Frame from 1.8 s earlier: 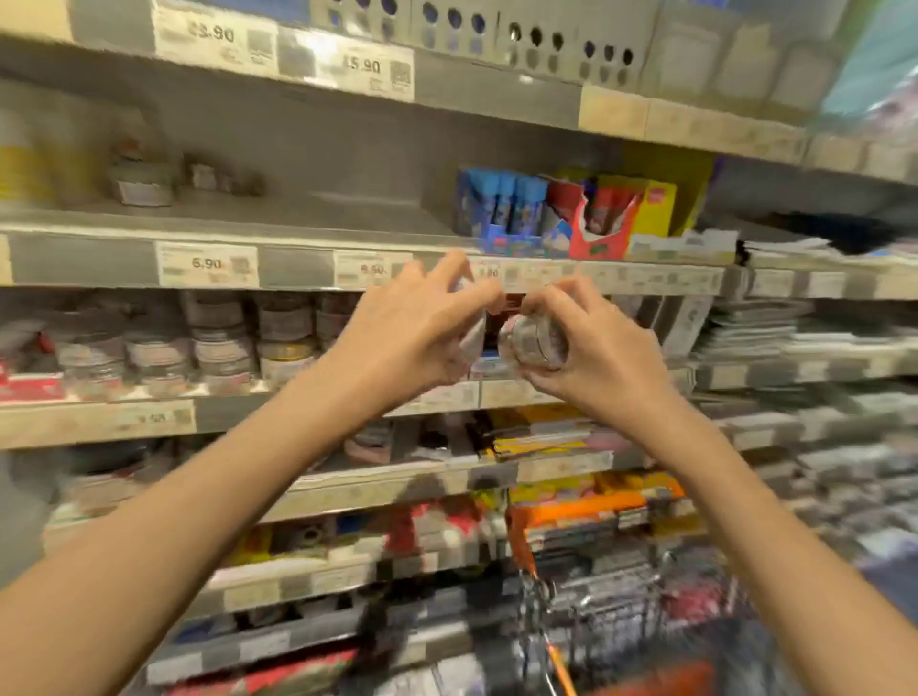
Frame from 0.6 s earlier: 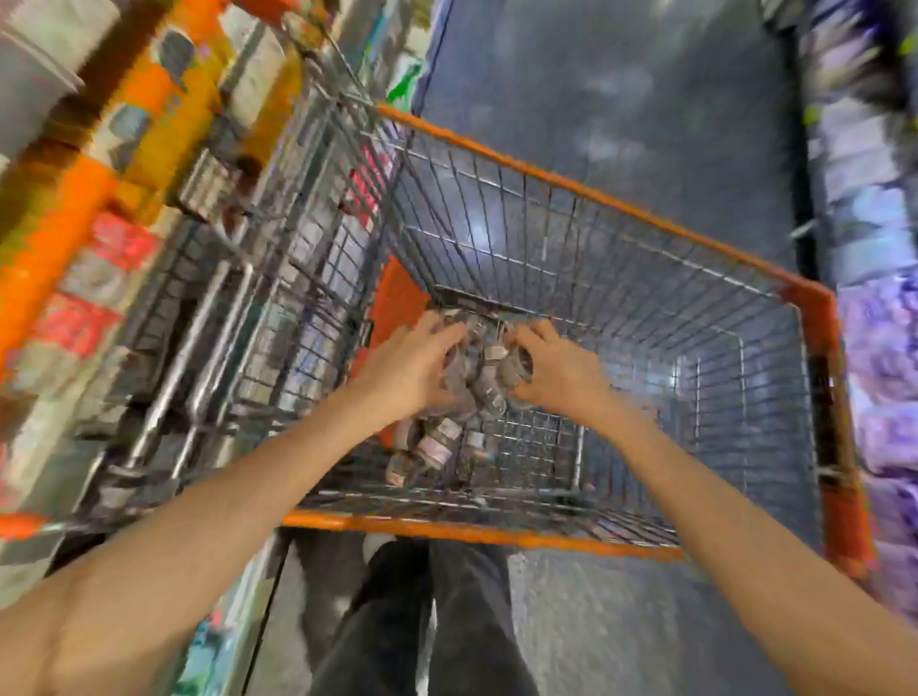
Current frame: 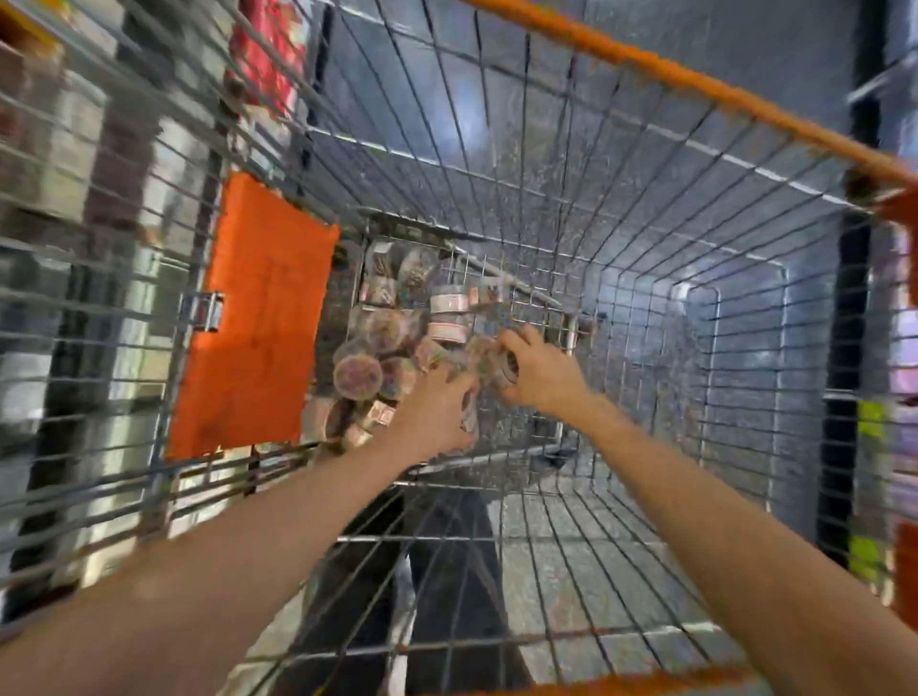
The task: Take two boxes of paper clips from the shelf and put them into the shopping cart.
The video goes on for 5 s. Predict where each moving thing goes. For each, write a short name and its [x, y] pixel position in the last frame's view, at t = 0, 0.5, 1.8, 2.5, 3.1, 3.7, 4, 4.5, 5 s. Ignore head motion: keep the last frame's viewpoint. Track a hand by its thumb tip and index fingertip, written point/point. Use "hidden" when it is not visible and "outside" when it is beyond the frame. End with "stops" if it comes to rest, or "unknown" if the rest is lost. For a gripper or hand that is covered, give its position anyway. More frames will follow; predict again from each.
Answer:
stacked clear paper clip tubs: [462, 409] [469, 415] [439, 403] [439, 403] hidden hidden hidden hidden hidden
stacked clear paper clip tubs: [495, 362] [516, 364] [521, 381] [521, 381] [521, 381] hidden hidden hidden hidden
left hand: [472, 442]/[469, 392] [483, 443]/[469, 394] [427, 377]/[417, 329] [178, 482]/[136, 373] unknown
right hand: [494, 386]/[498, 342] [503, 391]/[509, 344] [463, 349]/[462, 288] [219, 479]/[188, 346] unknown

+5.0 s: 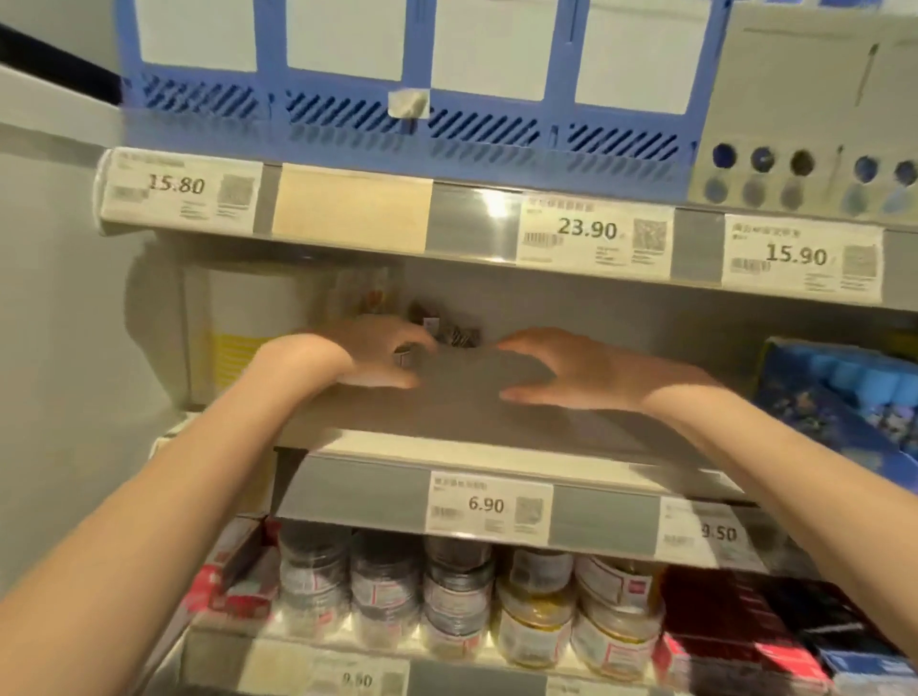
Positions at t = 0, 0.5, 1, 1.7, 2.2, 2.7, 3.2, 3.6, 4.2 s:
round tub of colored paper clips: [393, 355] [393, 355] [433, 372] [451, 375] [502, 385] [527, 391] stops
round tub of colored paper clips: [462, 336] [462, 336] [462, 336] [475, 341] [540, 369] [556, 370] [562, 362] [554, 331] [531, 352]
round tub of mostly blue paper clips: hidden hidden hidden [400, 323] [400, 323] [400, 323] [400, 323] [402, 334] [446, 341]
left hand: [419, 379]/[438, 348] [405, 374]/[421, 333] [436, 370]/[455, 335] [426, 395]/[431, 365] [463, 403]/[481, 372] [478, 413]/[501, 374] [423, 355]/[440, 324] [411, 367]/[419, 316] [426, 373]/[463, 339]
right hand: [500, 389]/[488, 339] [489, 363]/[475, 325] [483, 343]/[469, 305] [496, 354]/[477, 321] [566, 391]/[530, 352] [562, 396]/[527, 342] [554, 396]/[525, 346] [562, 355]/[535, 297] [536, 377]/[504, 320]

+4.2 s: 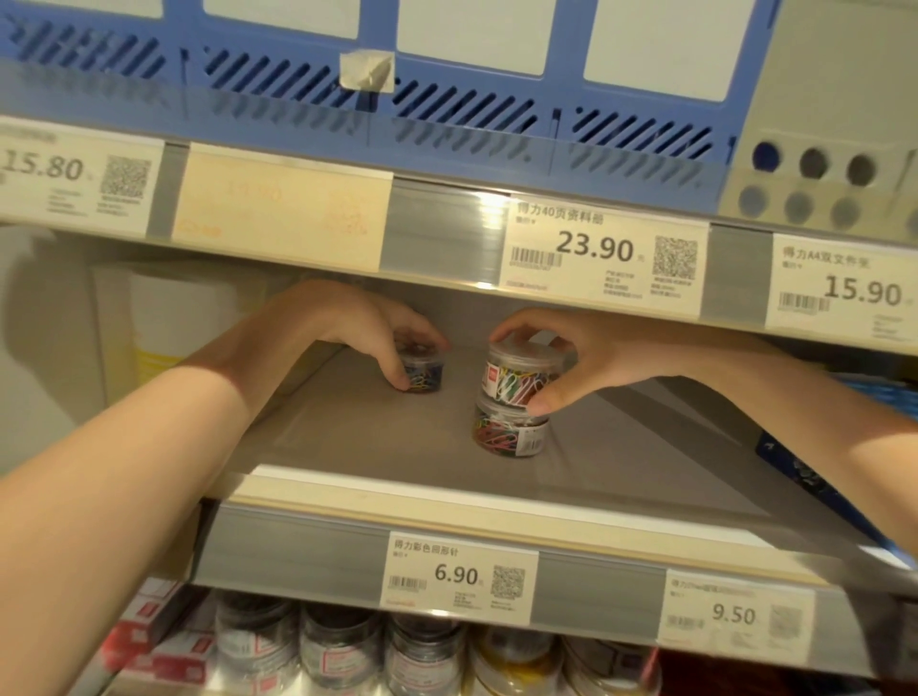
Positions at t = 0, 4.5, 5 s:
round tub of colored paper clips: [512, 428] [598, 443] [599, 441]
round tub of colored paper clips: [519, 375] [610, 392] [608, 393]
round tub of mostly blue paper clips: [417, 367] [464, 418] [460, 418]
right hand: [525, 405]/[490, 337] [599, 447]/[563, 380] [598, 455]/[566, 392]

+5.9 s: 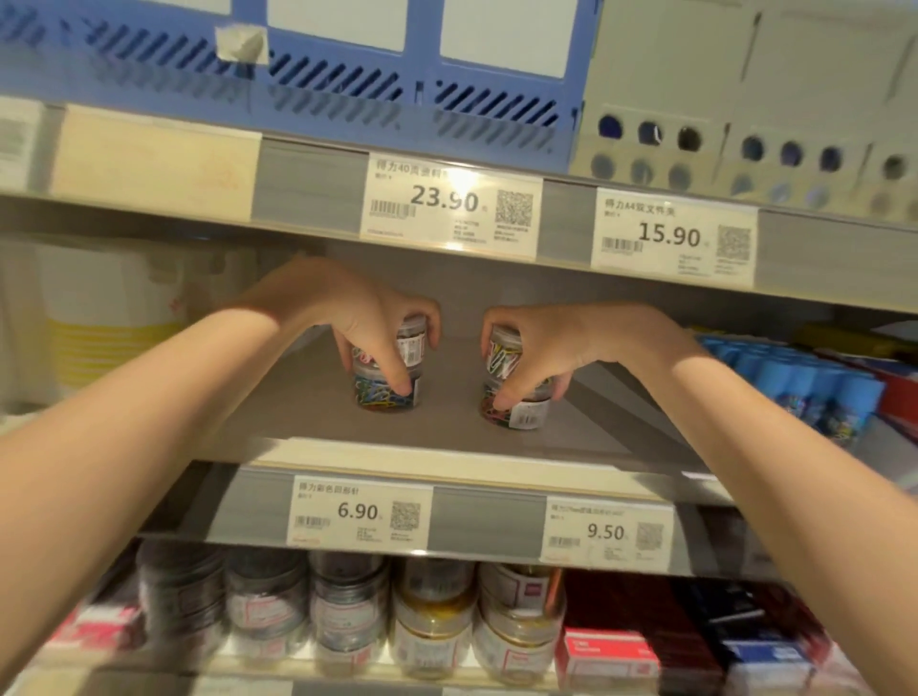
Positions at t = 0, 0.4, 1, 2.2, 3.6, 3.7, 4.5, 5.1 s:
round tub of colored paper clips: [515, 403] [507, 393] [594, 453] hidden hidden hidden hidden hidden
round tub of colored paper clips: [509, 356] [517, 359] [606, 418] hidden hidden hidden hidden hidden
round tub of mostly blue paper clips: [386, 386] [393, 378] [411, 418] hidden hidden hidden hidden hidden
round tub of pink and white paper clips: [394, 342] [397, 347] [410, 408] outside outside outside outside outside
left hand: [409, 390]/[436, 345] [407, 393]/[418, 338] [399, 451]/[437, 347] unknown
right hand: [497, 410]/[487, 362] [487, 406]/[496, 348] [608, 471]/[586, 397] unknown

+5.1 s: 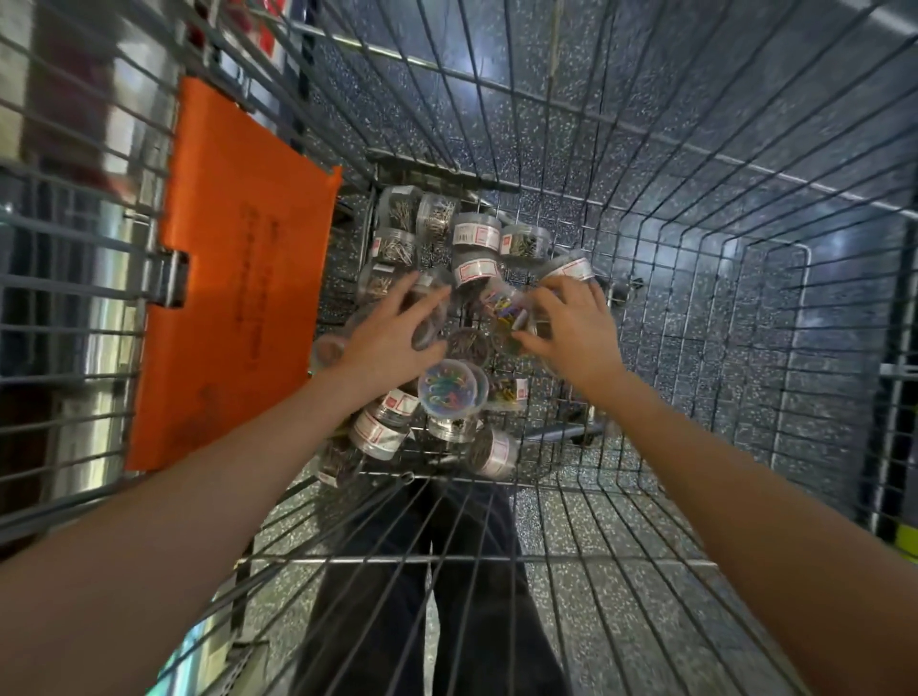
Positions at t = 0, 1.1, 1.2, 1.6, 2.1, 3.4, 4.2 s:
round tub of pink and white paper clips: [420, 324] [420, 358] [419, 360] [413, 360] [411, 359] [411, 342] [388, 366]
left hand: [448, 342]/[448, 281] [435, 360]/[419, 292] [437, 354]/[419, 284] [404, 380]/[396, 304] [389, 398]/[371, 324] [439, 380]/[413, 319] [417, 398]/[393, 349]
right hand: [516, 331]/[527, 293] [496, 327]/[518, 276] [498, 325]/[519, 271] [485, 374]/[499, 319] [424, 383]/[411, 320] [434, 347]/[444, 302] [513, 337]/[508, 282]

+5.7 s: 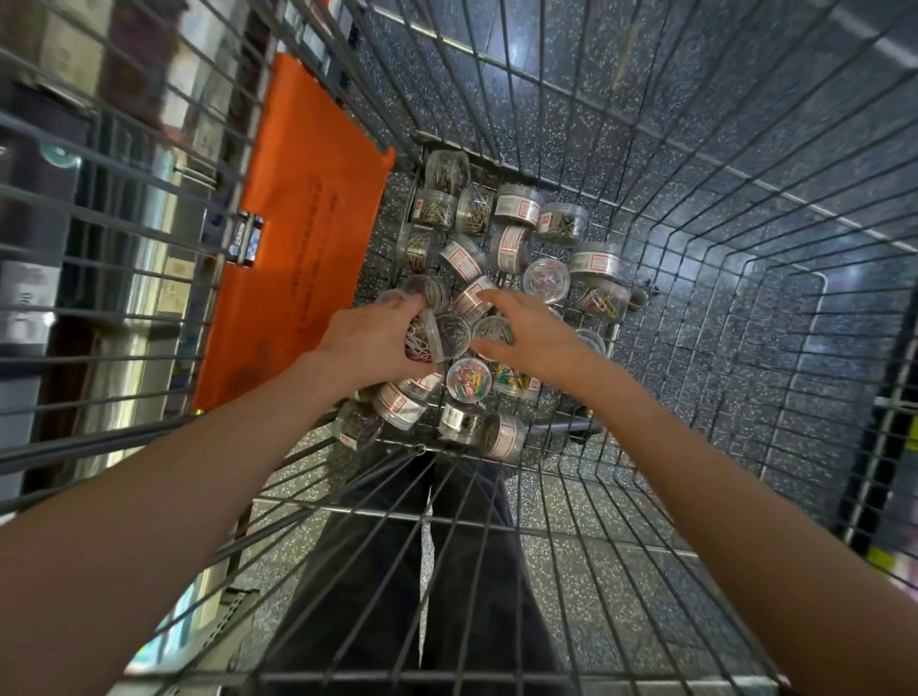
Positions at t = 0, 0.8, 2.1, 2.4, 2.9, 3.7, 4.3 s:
round tub of pink and white paper clips: [422, 337] [400, 338] [390, 325] [350, 337] outside hidden hidden
round tub of yellow and green paper clips: [518, 382] [516, 380] [516, 355] [487, 337] hidden hidden hidden
left hand: [446, 367]/[427, 299] [428, 367]/[398, 292] [421, 366]/[378, 286] [394, 398]/[346, 262] unknown
right hand: [469, 342]/[477, 287] [515, 385]/[509, 334] [512, 390]/[502, 322] [474, 378]/[445, 267] [177, 599]/[120, 298] unknown

